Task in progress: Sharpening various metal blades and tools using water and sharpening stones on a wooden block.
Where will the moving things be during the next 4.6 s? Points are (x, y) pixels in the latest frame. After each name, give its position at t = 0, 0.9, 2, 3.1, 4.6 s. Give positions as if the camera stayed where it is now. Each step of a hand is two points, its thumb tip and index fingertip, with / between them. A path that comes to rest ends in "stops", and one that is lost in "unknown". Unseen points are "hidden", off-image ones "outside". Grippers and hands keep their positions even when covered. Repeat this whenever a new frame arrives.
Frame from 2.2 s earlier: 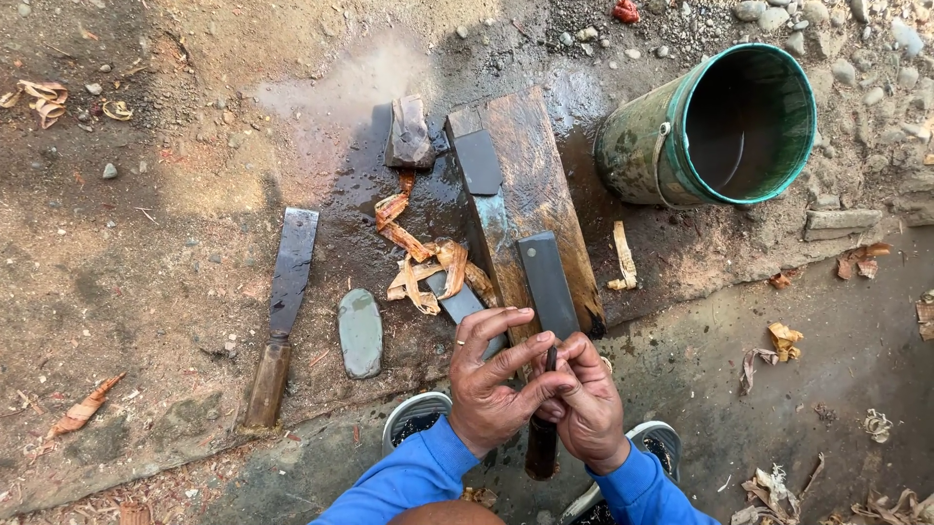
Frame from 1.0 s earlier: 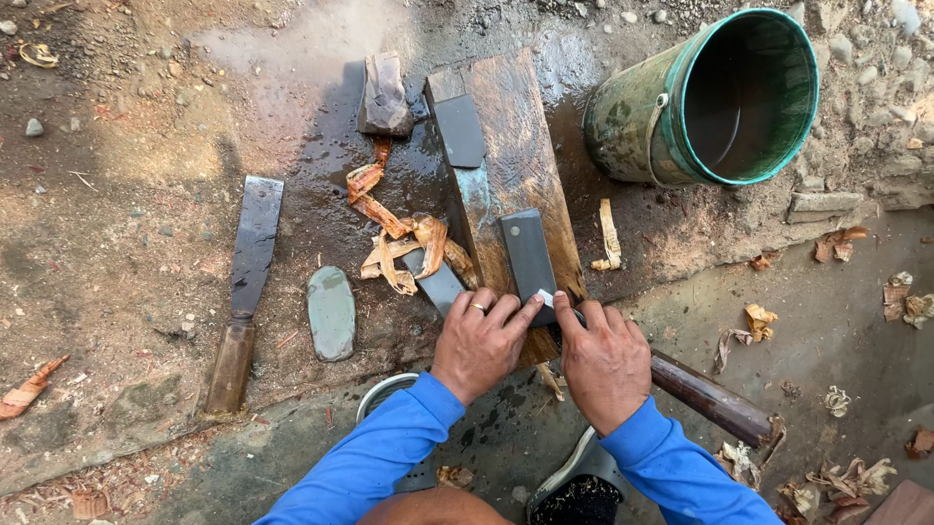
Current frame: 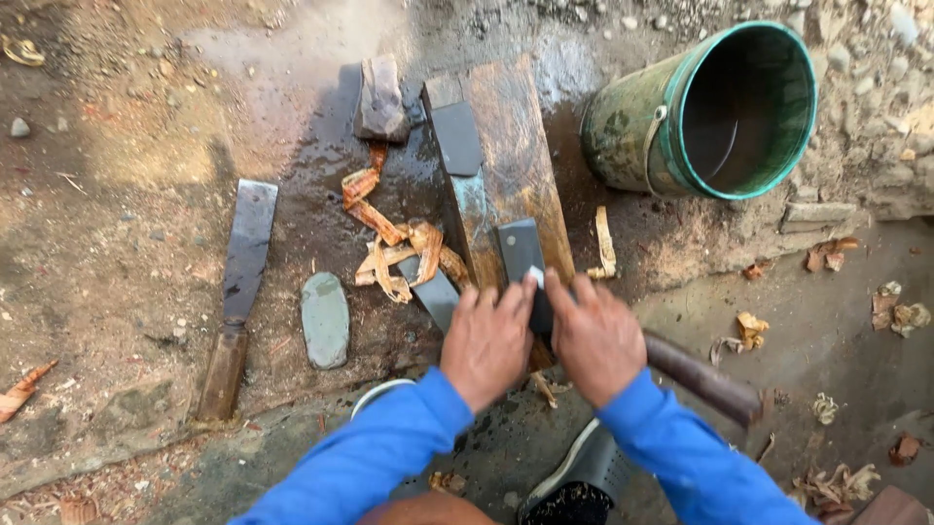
narrow chisel with dark wooden handle: (645, 347) (651, 374) (645, 376) (548, 401) (637, 410)
small dark angular whetstone: (457, 139) (457, 139) (457, 139) (457, 139) (474, 167)
left hand: (523, 326)/(526, 277) (516, 353)/(524, 298) (517, 345)/(520, 289) (522, 332)/(512, 294) (497, 216)/(476, 114)
right hand: (564, 313)/(555, 278) (565, 327)/(553, 288) (562, 328)/(549, 287) (520, 340)/(509, 323) (662, 332)/(682, 279)

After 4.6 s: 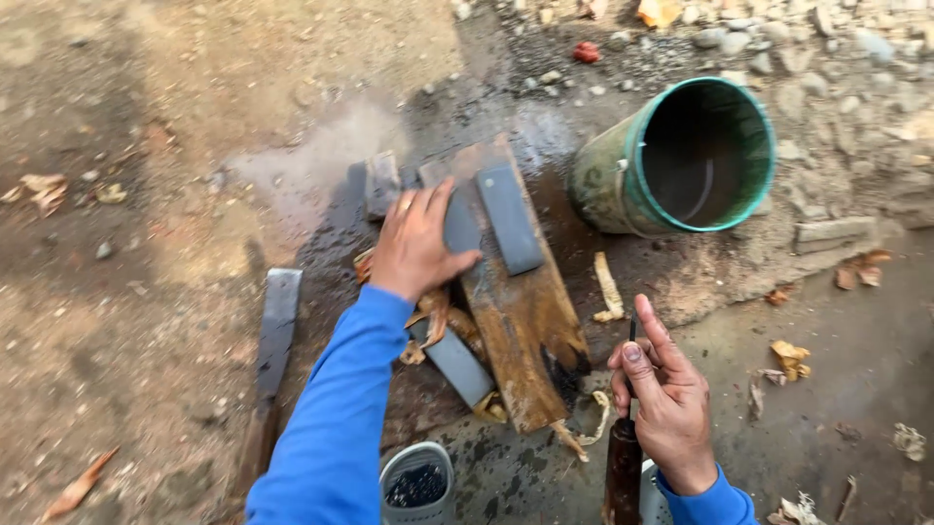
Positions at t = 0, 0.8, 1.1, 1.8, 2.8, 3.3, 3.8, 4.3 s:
narrow chisel with dark wooden handle: (625, 426) (753, 208) (662, 406) (658, 418) (658, 384) (662, 422) (660, 395) (659, 397)
small dark angular whetstone: (458, 226) (550, 339) (542, 336) stops
left hand: (478, 264)/(447, 182) (557, 383)/(533, 304) (547, 375)/(525, 309) (544, 368)/(515, 306) (547, 371)/(520, 310) stops
right hand: (634, 347)/(645, 296) (696, 197)/(682, 160) (571, 372)/(553, 338) (579, 368)/(556, 330) (582, 356)/(559, 320) (581, 369)/(559, 332) (585, 363)/(565, 323) (583, 363)/(562, 322)

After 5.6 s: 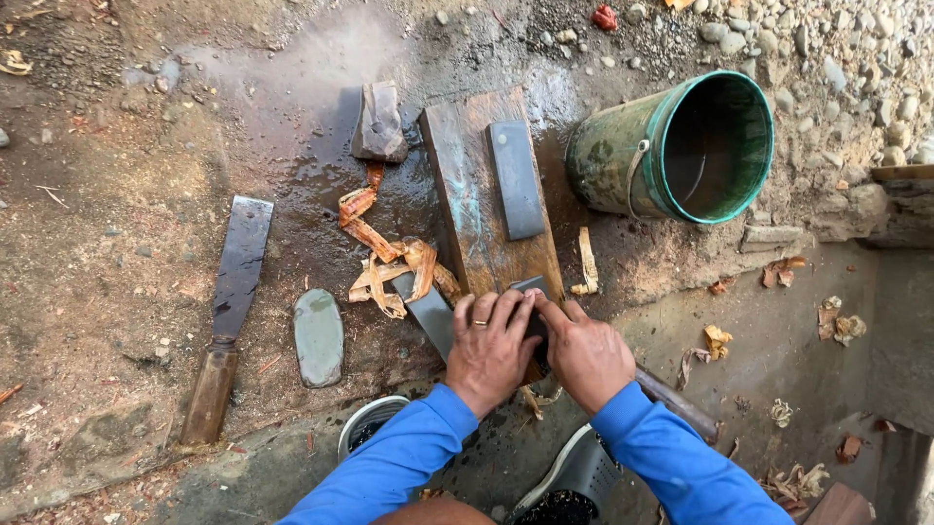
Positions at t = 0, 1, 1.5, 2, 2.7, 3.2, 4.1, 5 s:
narrow chisel with dark wooden handle: (630, 369) (628, 388) (629, 373) (631, 400) (633, 383) (632, 384) (630, 379) (626, 371)
left hand: (538, 350)/(533, 304) (528, 340)/(510, 282) stops

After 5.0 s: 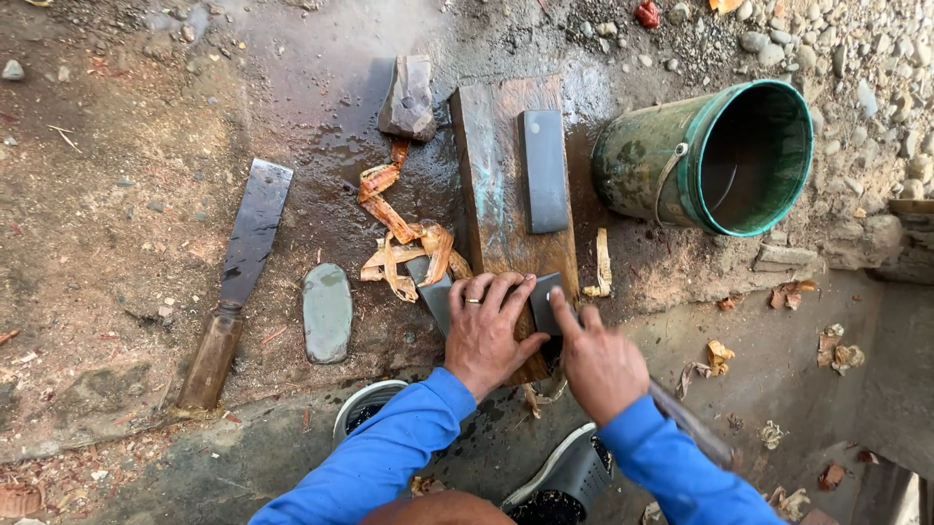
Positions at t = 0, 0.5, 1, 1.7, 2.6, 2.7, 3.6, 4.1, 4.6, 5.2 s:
narrow chisel with dark wooden handle: (642, 381) (644, 370) (625, 364) (632, 338) (628, 342) (627, 334) (641, 334) (635, 376) (630, 337) (632, 353)
left hand: (544, 342)/(530, 278) (548, 336)/(519, 276) (574, 322)/(533, 250) (569, 292)/(527, 231) (570, 295)/(530, 232) (570, 290)/(533, 230) (582, 292)/(544, 260) (577, 313)/(550, 276) (573, 303)/(544, 263) (578, 298)/(555, 266)
right hand: (573, 342)/(560, 294) (590, 330)/(574, 290) (580, 332)/(582, 326) (580, 314)/(582, 317) (577, 319)/(578, 320) (578, 314)/(579, 315) (589, 312)/(589, 313) (589, 332)/(587, 330) (581, 317)/(581, 320) (585, 312)/(585, 313)

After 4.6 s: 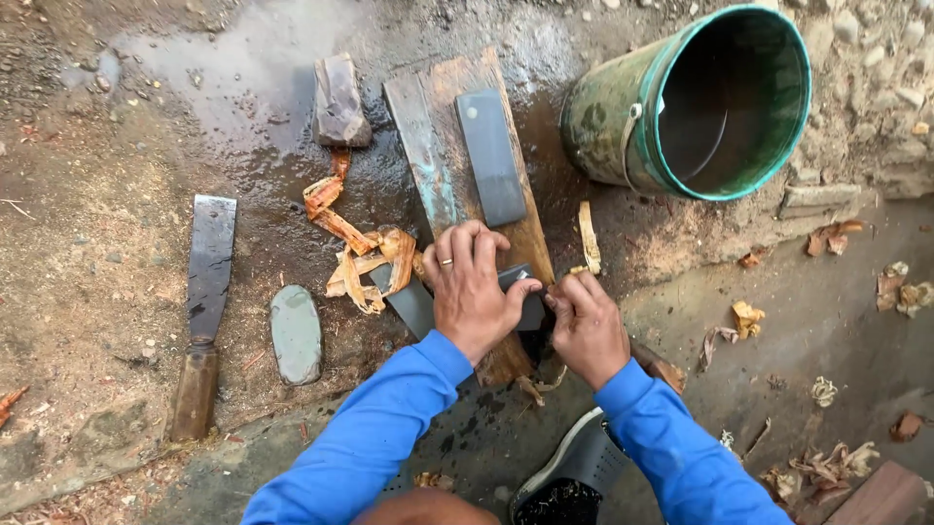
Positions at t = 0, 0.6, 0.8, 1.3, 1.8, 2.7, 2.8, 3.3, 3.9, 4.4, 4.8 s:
narrow chisel with dark wooden handle: (607, 334) (608, 352) (574, 366) (617, 398) (611, 379) (622, 377) (621, 360) (627, 401) (619, 424) (618, 383) (612, 415)
left hand: (540, 304)/(503, 265) (544, 299)/(513, 269) (529, 271)/(487, 249) (507, 333)/(508, 315) (501, 338)/(513, 299) (510, 350)/(515, 299) (512, 341)/(514, 291) (513, 371)/(513, 311) (513, 384)/(513, 321) (514, 373)/(512, 311) (509, 370)/(509, 309)
right hand: (558, 314)/(557, 318) (558, 310)/(559, 311) (554, 308)/(550, 300) (547, 354)/(530, 315) (545, 343)/(530, 294) (550, 341)/(534, 288) (552, 333)/(537, 281) (552, 354)/(535, 301) (548, 364)/(533, 310) (547, 353)/(534, 299) (545, 355)/(533, 297)

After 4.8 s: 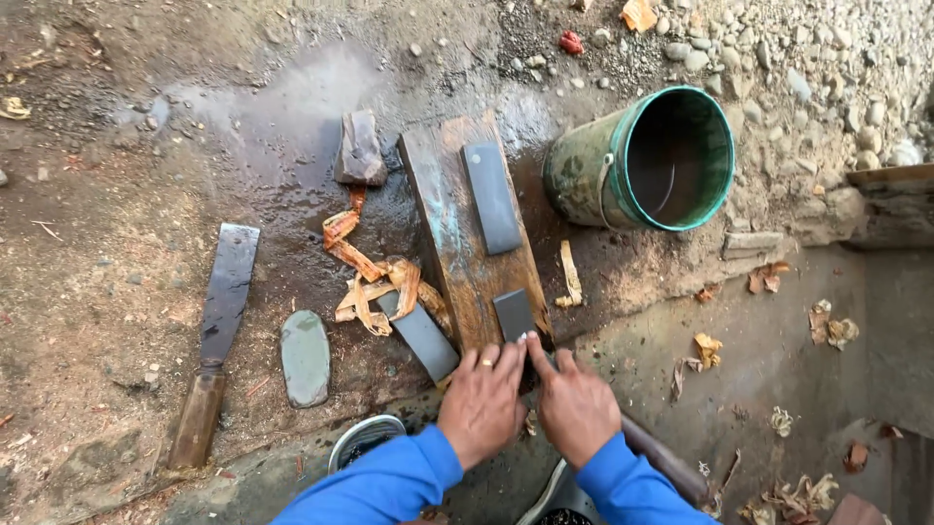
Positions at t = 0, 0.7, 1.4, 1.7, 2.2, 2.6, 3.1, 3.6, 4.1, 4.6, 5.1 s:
narrow chisel with dark wooden handle: (614, 417) (535, 412) (523, 432) (519, 431) (553, 406) (572, 406) (695, 400) (760, 428) (703, 428) (691, 435) (669, 439)
small dark angular whetstone: (514, 316) (514, 316) (514, 316) (514, 316) (517, 319) (481, 276) (470, 298) stops
chunky brown-gray sharpening stone: (359, 149) (359, 149) (359, 149) (359, 149) (359, 149) (359, 149) (359, 149) (388, 171) (711, 211) (753, 189) (617, 390)
left hand: (518, 385)/(514, 329) (523, 359)/(521, 333) (520, 361)/(511, 341) (517, 361)/(512, 344) (534, 355)/(513, 300) (487, 316)/(475, 240) (371, 261)/(324, 211) (374, 164)/(355, 160) (660, 224)/(643, 194) (710, 204)/(700, 135) (612, 408)/(556, 337)
right hand: (548, 371)/(533, 319) (526, 368)/(531, 338) (517, 374)/(536, 311) (510, 377)/(516, 323) (564, 346)/(591, 297) (596, 344)/(619, 301) (667, 359)/(661, 310) (740, 392)/(726, 342) (696, 384)/(679, 373) (675, 379)/(657, 375) (636, 401)/(623, 378)

